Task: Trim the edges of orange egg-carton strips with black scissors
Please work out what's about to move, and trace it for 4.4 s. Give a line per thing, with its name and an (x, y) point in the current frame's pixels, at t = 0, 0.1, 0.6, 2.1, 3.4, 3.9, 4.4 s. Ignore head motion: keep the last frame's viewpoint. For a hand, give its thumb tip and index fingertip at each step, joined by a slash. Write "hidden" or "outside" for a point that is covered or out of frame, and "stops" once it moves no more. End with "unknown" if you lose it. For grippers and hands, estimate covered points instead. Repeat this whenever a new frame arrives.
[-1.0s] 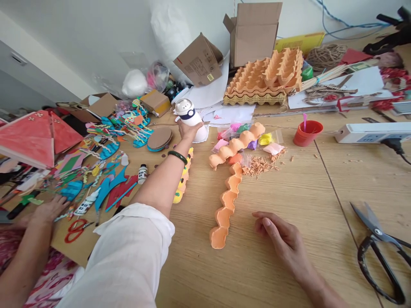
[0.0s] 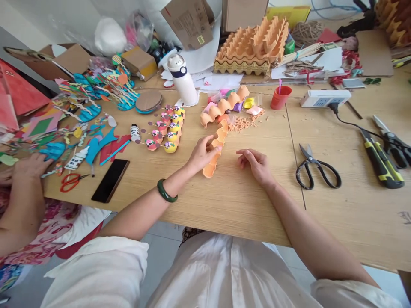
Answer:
orange egg-carton strip: (217, 149) (219, 149) (229, 153) (231, 153) (237, 151) (232, 147) (231, 151)
black-handled scissors: (314, 166) (314, 166) (314, 166) (311, 164) (264, 151) (261, 153) (266, 158)
left hand: (221, 147)/(214, 136) (220, 151)/(212, 139) (224, 153)/(224, 147) (223, 137)/(237, 141) (231, 141)/(242, 143) (228, 140)/(234, 143) (233, 143)/(238, 144)
right hand: (244, 149)/(237, 155) (244, 149)/(236, 155) (244, 149)/(238, 152) (306, 172)/(311, 165) (251, 157)/(257, 146) (258, 153)/(251, 148) (252, 165)/(261, 146)

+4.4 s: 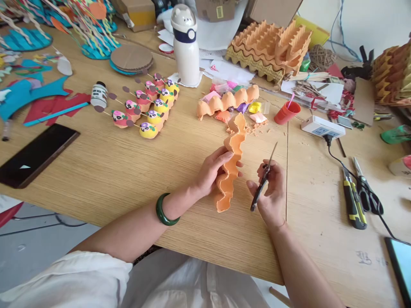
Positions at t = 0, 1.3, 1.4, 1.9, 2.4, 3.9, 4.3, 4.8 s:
orange egg-carton strip: (231, 162) (235, 171) (235, 171) (236, 174) (236, 174) (237, 176) (236, 172) (231, 168)
black-handled scissors: (264, 177) (247, 178) (247, 178) (246, 177) (246, 176) (247, 177) (254, 175) (270, 167)
left hand: (234, 151)/(236, 152) (242, 161)/(247, 164) (242, 161)/(248, 164) (245, 162)/(254, 166) (244, 161)/(251, 165) (244, 164)/(248, 168) (241, 159)/(247, 163) (230, 147)/(245, 157)
right hand: (246, 180)/(262, 162) (244, 186)/(246, 165) (244, 185)/(246, 165) (245, 184)/(249, 161) (243, 183)/(250, 161) (247, 180)/(247, 161) (249, 176)/(252, 161) (272, 163)/(255, 161)

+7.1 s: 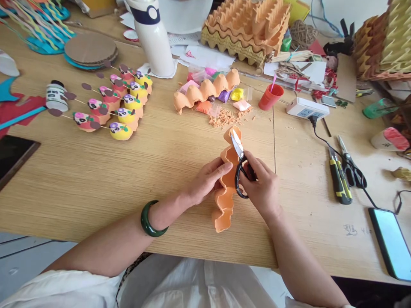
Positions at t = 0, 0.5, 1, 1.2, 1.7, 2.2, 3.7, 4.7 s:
orange egg-carton strip: (228, 178) (215, 164) (214, 163) (211, 162) (209, 161) (209, 160) (197, 144) (178, 126)
black-handled scissors: (242, 163) (257, 159) (253, 160) (257, 158) (238, 167) (241, 163) (236, 164) (234, 170)
left hand: (233, 162)/(238, 163) (213, 142)/(227, 151) (210, 139)/(227, 148) (209, 138)/(225, 147) (207, 139)/(222, 145) (205, 137)/(223, 143) (179, 119)/(208, 130) (180, 121)/(187, 123)
right hand: (242, 168)/(240, 152) (262, 144)/(246, 152) (258, 147)/(243, 154) (258, 153)/(245, 150) (234, 172)/(232, 156) (233, 168)/(235, 153) (232, 168)/(231, 155) (221, 177)/(226, 161)

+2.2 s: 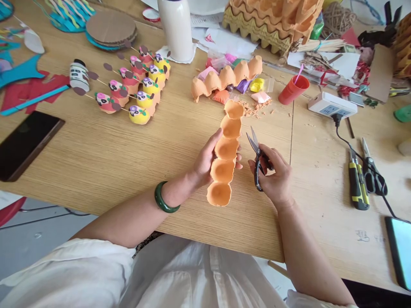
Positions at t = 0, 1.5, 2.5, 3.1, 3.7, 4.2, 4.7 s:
orange egg-carton strip: (226, 151) (215, 134) (199, 113) (205, 126) (222, 146) (219, 199) (219, 176)
black-handled scissors: (258, 157) (252, 158) (252, 163) (257, 161) (281, 150) (263, 156) (271, 153)
left hand: (224, 126)/(242, 135) (201, 105)/(226, 120) (203, 107)/(208, 111) (224, 136)/(216, 107) (233, 143)/(235, 140) (253, 171)/(262, 171) (243, 151)/(248, 147)
right hand: (249, 162)/(253, 147) (247, 162)/(248, 148) (238, 169)/(243, 153) (240, 166)/(250, 150) (265, 154)/(270, 140) (252, 161)/(258, 143) (267, 158)/(267, 144)

